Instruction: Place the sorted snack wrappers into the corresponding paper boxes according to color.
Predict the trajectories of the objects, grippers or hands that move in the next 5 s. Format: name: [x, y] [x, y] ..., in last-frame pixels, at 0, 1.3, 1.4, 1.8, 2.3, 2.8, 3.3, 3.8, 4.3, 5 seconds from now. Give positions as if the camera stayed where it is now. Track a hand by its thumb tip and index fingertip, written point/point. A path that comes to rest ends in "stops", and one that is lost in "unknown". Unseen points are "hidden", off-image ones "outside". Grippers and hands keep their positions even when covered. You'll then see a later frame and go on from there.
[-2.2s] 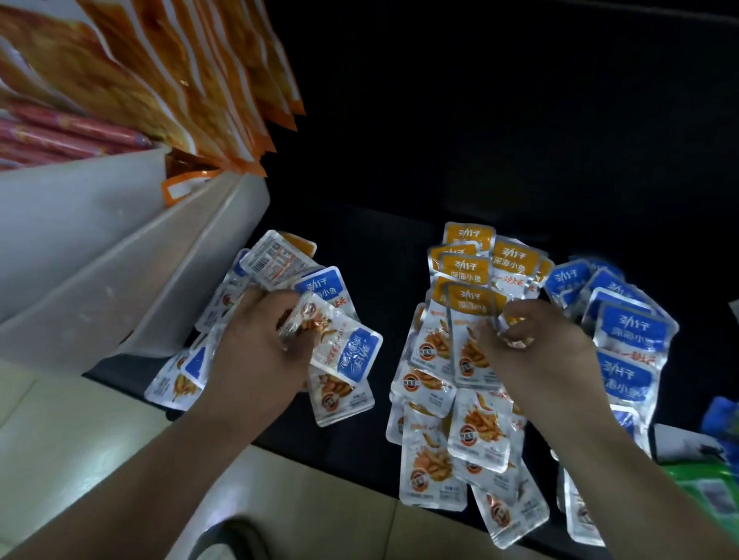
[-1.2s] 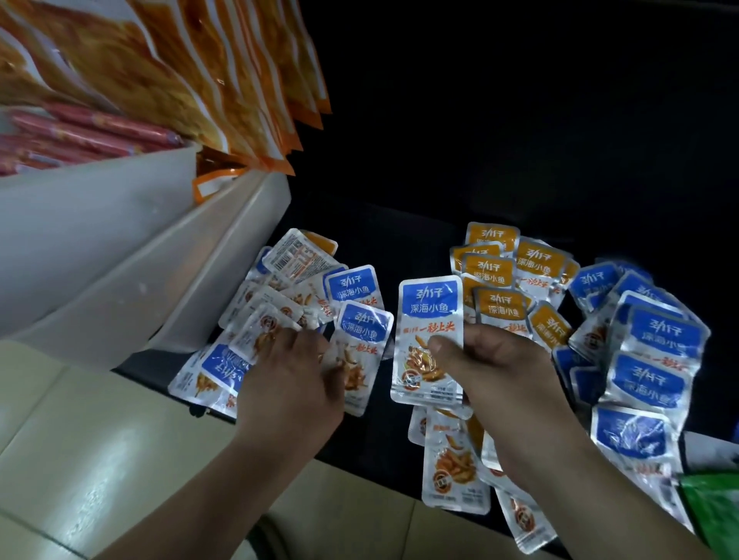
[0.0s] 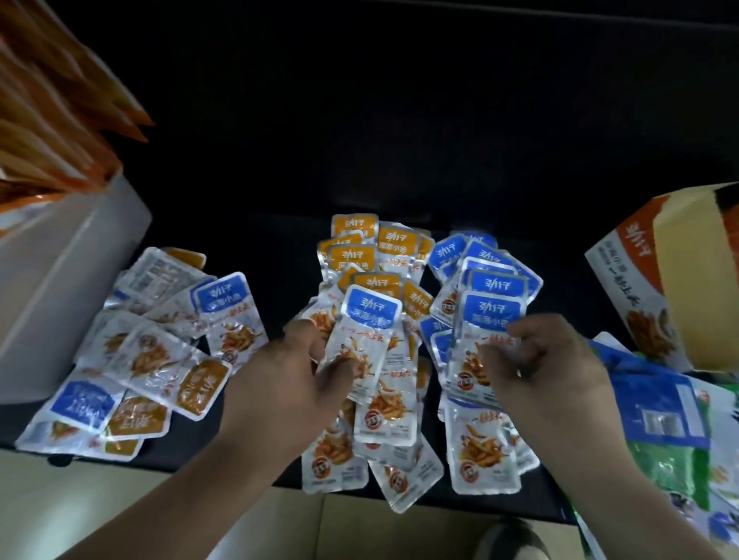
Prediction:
blue-topped snack packet: [485, 346] [438, 344] [438, 344] [438, 344] hidden hidden hidden hidden hidden hidden
blue-topped snack packet: [360, 343] hidden hidden [310, 321] [361, 336] [431, 362] [437, 324] [442, 291] [441, 321] [441, 321]
blue-topped snack packet: [231, 320] [307, 305] [325, 309] [379, 285] [437, 315] [466, 338] [479, 331] [511, 323] stops
orange-topped snack packet: [170, 369] [170, 369] [170, 369] [170, 369] [170, 369] [170, 369] [170, 369] [170, 369] [171, 386] [247, 367]
left hand: [355, 361]/[317, 359] [268, 337]/[273, 333] [301, 354]/[307, 345] [214, 394]/[210, 359] [366, 345]/[344, 319] [438, 332]/[448, 340] [361, 356]/[376, 350] [277, 402]/[286, 385] [157, 439]/[150, 377] [194, 404]/[198, 391]
right hand: [484, 351]/[509, 336] [299, 299]/[284, 315] [315, 305]/[307, 311] [385, 268]/[387, 278] [454, 307]/[456, 317] [491, 317]/[492, 323] [500, 310]/[511, 316] [386, 339]/[390, 332] [231, 375]/[223, 365] [253, 352]/[269, 350]

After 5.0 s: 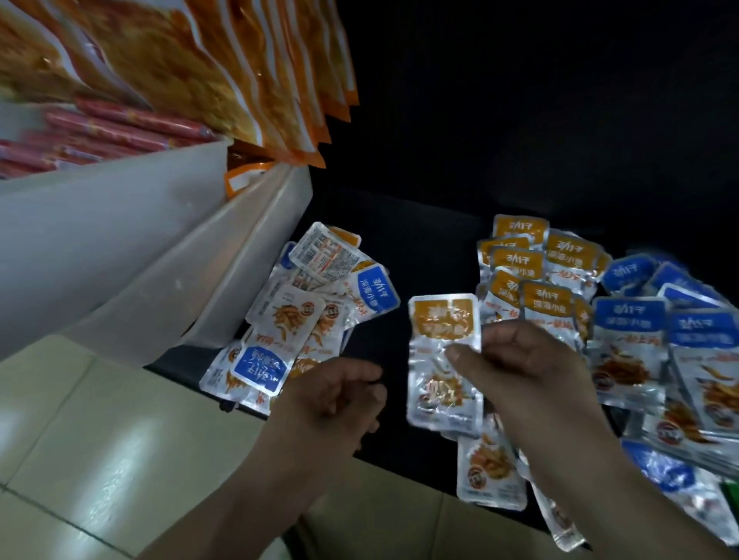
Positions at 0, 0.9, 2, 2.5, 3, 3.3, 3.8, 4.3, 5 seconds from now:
orange-topped snack packet: [445, 361] [395, 373] [407, 376] stops
orange-topped snack packet: hidden hidden [342, 313] [344, 368] [433, 368] stops
blue-topped snack packet: [278, 338] hidden [454, 307] [458, 277] [496, 287] [539, 338] outside [711, 294] [723, 294]
orange-topped snack packet: hidden [328, 333] [283, 389] stops
left hand: [379, 386]/[384, 375] [287, 321]/[310, 309] [346, 316]/[330, 272] [348, 327]/[338, 314] [391, 363]/[381, 330] [439, 336]/[433, 305] [646, 372]/[662, 347] [615, 354]/[634, 333] [433, 377]/[390, 340]
right hand: [450, 347]/[466, 349] [401, 341]/[410, 362] [477, 331]/[481, 341] [489, 308]/[483, 256] [518, 274]/[535, 241] [558, 308]/[603, 270] outside outside [697, 308]/[685, 282]

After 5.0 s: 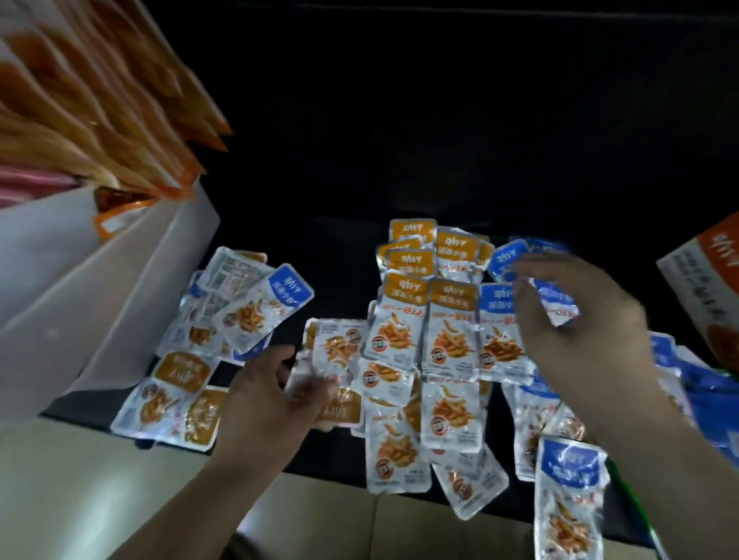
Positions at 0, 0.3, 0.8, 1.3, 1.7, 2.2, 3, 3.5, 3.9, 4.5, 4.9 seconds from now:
orange-topped snack packet: [301, 372] [301, 372] [314, 362] [320, 341] [307, 408] [317, 402] [301, 361] hidden hidden hidden hidden
orange-topped snack packet: [337, 369] [305, 346] [388, 338] [431, 343] [400, 356] [346, 349] [292, 394] [267, 417] stops
orange-topped snack packet: [194, 418] [194, 418] [194, 418] [194, 418] [194, 418] [194, 418] [190, 417] [188, 417] [188, 396] [261, 355] [286, 394]
blue-topped snack packet: [263, 307] [263, 307] [263, 307] [263, 307] [263, 307] [263, 307] [263, 307] [280, 285] stops
left hand: [335, 382]/[297, 353] [303, 351]/[281, 363] [319, 356]/[330, 340] [298, 351]/[294, 341] [323, 376]/[317, 341] [303, 445]/[300, 401] [268, 354]/[250, 323] [212, 435]/[173, 395] [132, 398]/[143, 401] [270, 365]/[284, 356] [272, 385]/[290, 389]
right hand: [523, 287]/[517, 266] [408, 340]/[396, 327] [414, 338]/[419, 337] [455, 323]/[456, 315] [426, 371]/[412, 323] [365, 335]/[362, 300] [313, 343]/[285, 315] [288, 336]/[283, 305] [221, 397]/[216, 344] [266, 400]/[256, 384] [286, 364]/[307, 348]

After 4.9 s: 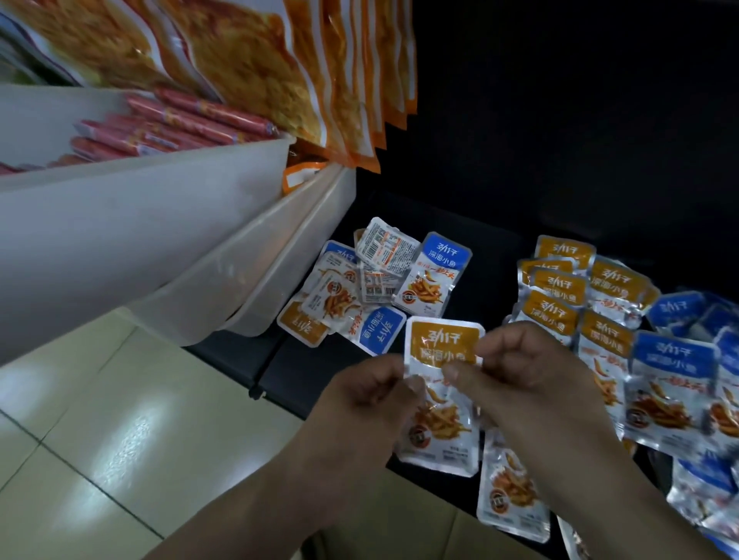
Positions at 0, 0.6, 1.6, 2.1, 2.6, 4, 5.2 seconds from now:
orange-topped snack packet: [441, 395] [477, 377] [484, 365] stops
blue-topped snack packet: [372, 328] [381, 335] [497, 315] [476, 347] [547, 338] [473, 371] [546, 341]
orange-topped snack packet: [323, 307] [332, 304] [332, 337] [369, 350] [473, 394] hidden hidden
blue-topped snack packet: [331, 266] [331, 266] [331, 266] [331, 266] [331, 266] [415, 341] hidden
blue-topped snack packet: [432, 275] [432, 275] [432, 275] [432, 275] [432, 275] [432, 275] [503, 345]
left hand: [421, 380]/[444, 391] [356, 353]/[351, 336] [342, 348]/[328, 320] [369, 354]/[365, 337] [476, 383]/[505, 294] [423, 376]/[423, 365] [490, 353]/[477, 356]
right hand: [447, 363]/[474, 353] [475, 356]/[483, 339] [502, 306]/[493, 311] [485, 324]/[475, 341] [556, 323]/[548, 343] [483, 344]/[477, 360] [558, 313]/[541, 312]

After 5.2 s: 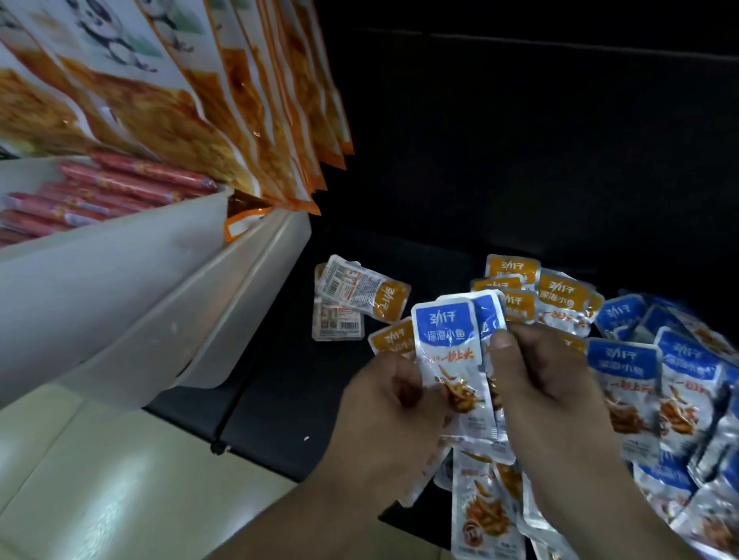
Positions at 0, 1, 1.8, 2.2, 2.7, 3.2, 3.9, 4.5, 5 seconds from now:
blue-topped snack packet: [624, 393] [624, 393] [624, 393] [624, 393] [624, 393] [624, 393] [610, 387] [603, 380] [510, 340]
blue-topped snack packet: [453, 372] [533, 377] [500, 379] [509, 383] [535, 399] outside [724, 432] stops
orange-topped snack packet: [364, 289] [409, 330] [433, 312] [433, 312] [433, 312] [433, 312] [433, 312] [393, 286] [334, 271]
orange-topped snack packet: [336, 314] [336, 314] [336, 300] [396, 346] [411, 361] [393, 352] [393, 352] [346, 323] [298, 306]
pile of orange-topped snack packets: [520, 393] [520, 393] [520, 393] [520, 393] [520, 393] [520, 393] [492, 396] [447, 381] [387, 352]
left hand: [443, 380]/[431, 385] [387, 370]/[402, 367] [338, 331]/[343, 292] [382, 324]/[390, 316] [393, 333]/[387, 312] [588, 453]/[563, 394] [537, 465]/[514, 364] [474, 435]/[461, 341] [404, 406]/[394, 320]
right hand: [498, 335]/[484, 335] [532, 362]/[575, 294] [498, 368]/[535, 296] [508, 373]/[547, 301] [533, 385]/[578, 318] outside [570, 417]/[567, 365] [493, 372]/[511, 321] [434, 346]/[450, 296]

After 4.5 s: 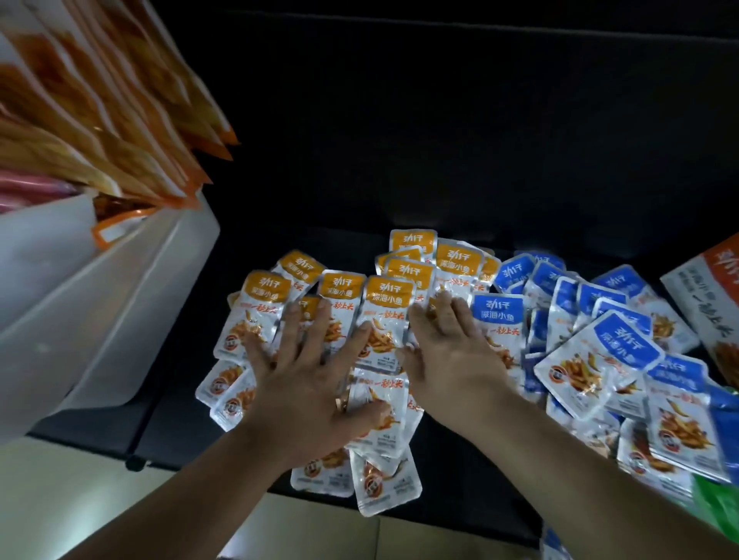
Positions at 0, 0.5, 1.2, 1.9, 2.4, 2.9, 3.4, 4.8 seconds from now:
blue-topped snack packet: [499, 335] [414, 311] [386, 327] [409, 366] [455, 357] [458, 360] [458, 360] hidden
orange-topped snack packet: [294, 274] [233, 266] hidden hidden hidden hidden hidden hidden
orange-topped snack packet: [253, 316] [203, 306] [205, 303] [207, 294] stops
pile of orange-topped snack packets: [352, 358] [294, 339] [289, 336] [275, 318] [286, 330] [286, 330] [286, 330] [267, 317]
blue-topped snack packet: [583, 532] [583, 532] [583, 532] [583, 532] [583, 532] outside outside [395, 371]
left hand: [385, 403]/[365, 318] [317, 388]/[300, 306] [300, 378]/[284, 317] [310, 405]/[303, 344] [417, 455]/[413, 419] outside/[448, 529] outside/[450, 536] [309, 396]/[285, 333]
right hand: [401, 342]/[415, 293] [342, 327]/[355, 276] [380, 304]/[396, 266] [391, 366]/[400, 326] [440, 394]/[441, 373] outside outside/[484, 549] [335, 298]/[366, 265]

